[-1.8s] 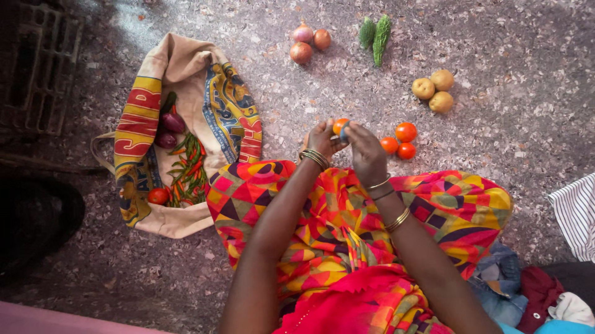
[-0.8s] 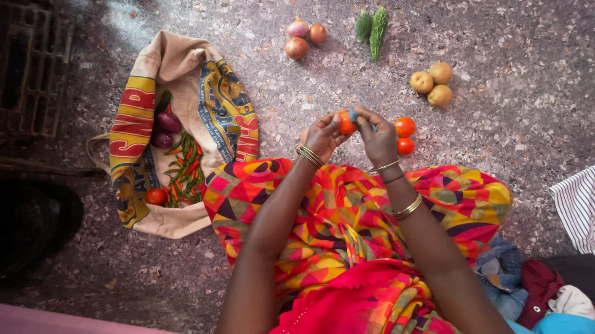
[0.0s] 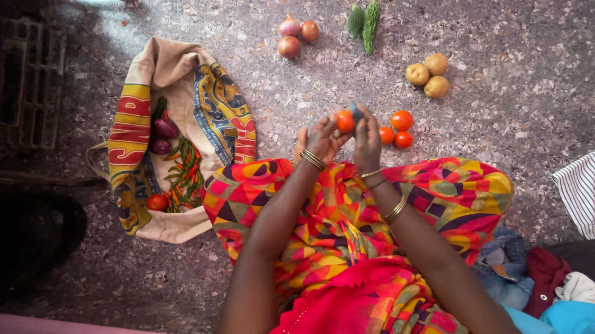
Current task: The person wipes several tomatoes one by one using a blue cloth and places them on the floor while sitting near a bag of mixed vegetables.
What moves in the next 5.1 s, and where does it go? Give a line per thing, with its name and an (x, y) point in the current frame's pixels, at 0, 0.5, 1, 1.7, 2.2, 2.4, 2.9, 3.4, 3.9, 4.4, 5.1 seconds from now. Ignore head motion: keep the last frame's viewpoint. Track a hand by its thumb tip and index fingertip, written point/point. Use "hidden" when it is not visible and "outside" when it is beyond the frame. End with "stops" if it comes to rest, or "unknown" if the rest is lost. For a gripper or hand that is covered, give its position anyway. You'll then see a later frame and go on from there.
blue cloth: (355, 111) (350, 107) (339, 115) (348, 110) (350, 110) (353, 111) (336, 125) (337, 114) (346, 112) (354, 124) (427, 97)
red tomato: (344, 121) (347, 122) (336, 113) (340, 117) (341, 118) (343, 120) (327, 113) (331, 113) (338, 119) (339, 125) (374, 120)
left hand: (333, 118)/(340, 115) (340, 122)/(343, 114) (331, 115)/(336, 107) (332, 117)/(338, 106) (333, 121)/(339, 110) (336, 121)/(338, 111) (322, 112)/(328, 101) (332, 116)/(334, 105) (338, 123)/(336, 106) (344, 133)/(341, 116) (379, 129)/(369, 114)
right hand: (363, 120)/(357, 110) (358, 111)/(350, 103) (346, 122)/(345, 107) (350, 116)/(346, 104) (354, 115)/(350, 103) (357, 112)/(353, 103) (346, 128)/(336, 114) (346, 116)/(337, 103) (352, 116)/(344, 105) (361, 119)/(354, 113) (434, 98)/(429, 85)

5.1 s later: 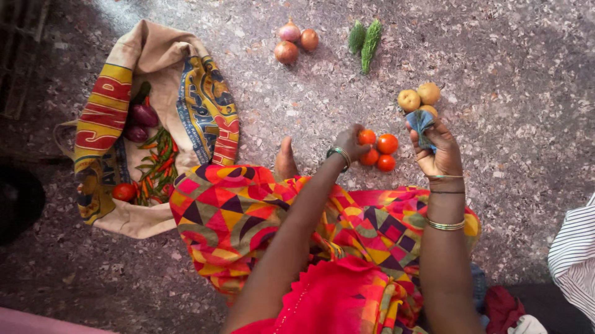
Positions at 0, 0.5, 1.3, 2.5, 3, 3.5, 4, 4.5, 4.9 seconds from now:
blue cloth: (421, 125) (408, 125) (404, 123) (352, 131) (335, 131) (337, 128) (342, 126) (336, 126) (334, 123)
red tomato: (124, 192) (124, 192) (124, 192) (327, 131) (327, 129) (328, 126) (333, 129) (329, 135) (331, 136)
left hand: (370, 147)/(362, 130) (365, 148)/(364, 127) (171, 129)/(171, 130) (322, 134)/(325, 113) (325, 134)/(326, 115) (325, 132)/(324, 113) (329, 136)/(327, 115) (334, 143)/(323, 110) (336, 144)/(326, 112)
right hand: (427, 127)/(425, 114) (416, 126)/(413, 112) (410, 124)/(407, 110) (351, 133)/(352, 122) (342, 139)/(342, 128) (344, 137)/(345, 126) (348, 134)/(349, 123) (345, 132)/(338, 119) (347, 130)/(338, 118)

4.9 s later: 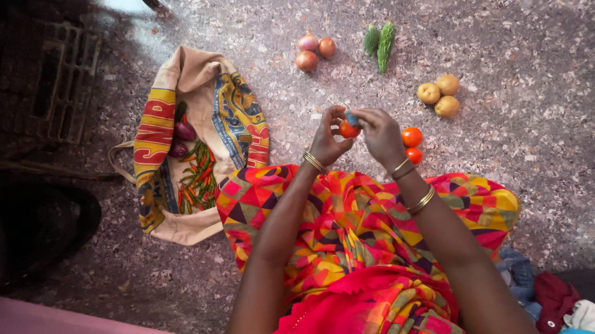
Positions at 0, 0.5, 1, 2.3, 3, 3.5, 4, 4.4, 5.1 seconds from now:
blue cloth: (351, 118) (366, 121) (360, 119) (347, 123) (349, 121) (354, 120) (358, 112) (349, 117) (349, 109)
red tomato: (349, 128) (351, 119) (345, 119) (335, 118) (344, 128) (340, 123) (340, 118) (338, 115) (342, 118)
left hand: (355, 138)/(343, 109) (352, 132)/(347, 109) (343, 126)/(346, 110) (324, 117)/(336, 107) (335, 121)/(346, 121) (328, 119)/(339, 108) (327, 120)/(339, 103) (349, 130)/(343, 105) (353, 128)/(341, 103)
right hand: (364, 123)/(355, 112) (371, 123)/(367, 114) (366, 123)/(363, 112) (358, 133)/(348, 119) (362, 134)/(349, 117) (361, 131)/(352, 116) (367, 118)/(359, 106) (355, 125)/(353, 112) (356, 117)/(350, 103)

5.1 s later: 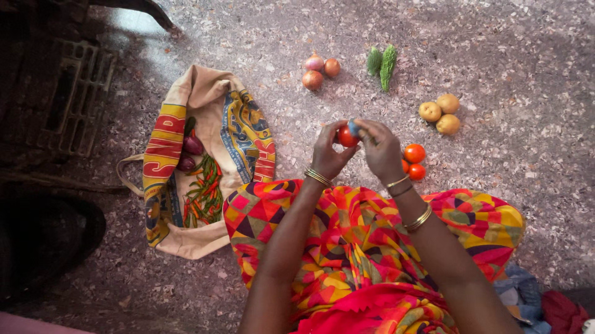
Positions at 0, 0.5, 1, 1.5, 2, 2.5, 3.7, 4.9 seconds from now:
blue cloth: (353, 127) (358, 130) (366, 135) (370, 131) (357, 136) (354, 143) (369, 135) (355, 141)
red tomato: (347, 135) (348, 137) (353, 139) (352, 131) (344, 135) (345, 136) (358, 141) (347, 140)
left hand: (358, 145)/(346, 121) (357, 148)/(344, 129) (360, 151)/(347, 132) (354, 144)/(345, 120) (340, 142)/(344, 122) (336, 136)/(342, 128) (352, 151)/(351, 132) (351, 149)/(348, 127)
right hand: (360, 135)/(355, 122) (364, 134)/(358, 123) (370, 134)/(362, 126) (371, 133)/(369, 123) (363, 143)/(361, 129) (364, 152)/(353, 139) (374, 138)/(367, 125) (364, 146)/(357, 132)

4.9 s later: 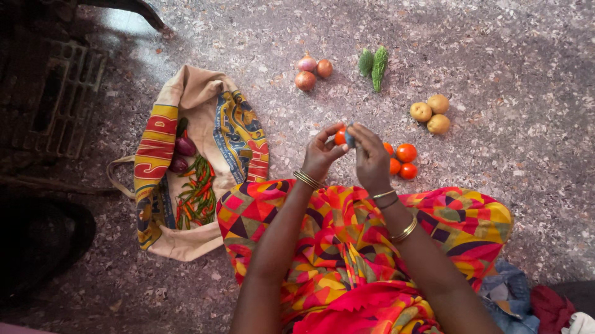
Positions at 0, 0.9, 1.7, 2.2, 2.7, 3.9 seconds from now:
blue cloth: (350, 137) (349, 135) (354, 131) (357, 140) (358, 148) (367, 155)
left hand: (345, 146)/(341, 124) (354, 149)/(343, 133) (357, 153)/(346, 132) (345, 144)/(342, 123) (333, 136)/(344, 128) (337, 138)/(345, 125)
right hand: (358, 142)/(351, 128) (345, 151)/(347, 140) (359, 133)/(355, 127) (358, 146)/(359, 135) (358, 153)/(360, 142) (358, 152)/(361, 146)

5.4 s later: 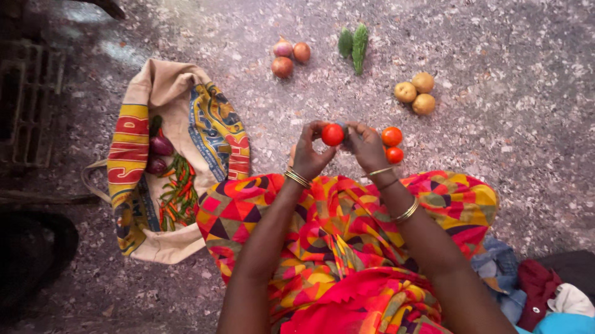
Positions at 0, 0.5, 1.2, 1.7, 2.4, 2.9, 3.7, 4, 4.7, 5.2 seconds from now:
blue cloth: (347, 135) (404, 121) (443, 106) (444, 105) (469, 105) (451, 103) (438, 100) (431, 102) (420, 109) (368, 137)
red tomato: (332, 135) (353, 135) (382, 119) (384, 121) (383, 120) (381, 114) stops
small purple eggplant: (156, 165) (156, 165) (156, 165) (156, 165) (156, 165) (156, 165) (156, 165) (156, 165) (183, 134) (324, 131)
printed cloth bag: (178, 161) (178, 161) (178, 161) (178, 161) (178, 161) (178, 161) (178, 161) (166, 153) (182, 153) (182, 153)
left hand: (336, 147)/(325, 124) (356, 146)/(353, 122) (406, 140)/(393, 114) (408, 145)/(397, 122) (406, 138)/(390, 112) (396, 131)/(375, 107) (169, 167)/(164, 169) (124, 168)/(120, 174) (196, 138)/(180, 127) (318, 123)/(320, 118)
right hand: (347, 129)/(340, 125) (412, 117)/(402, 110) (453, 105)/(445, 97) (454, 105)/(447, 96) (483, 105)/(474, 97) (460, 104)/(454, 94) (443, 97)/(439, 89) (436, 99)/(431, 90) (432, 106)/(424, 101) (371, 139)/(369, 128)

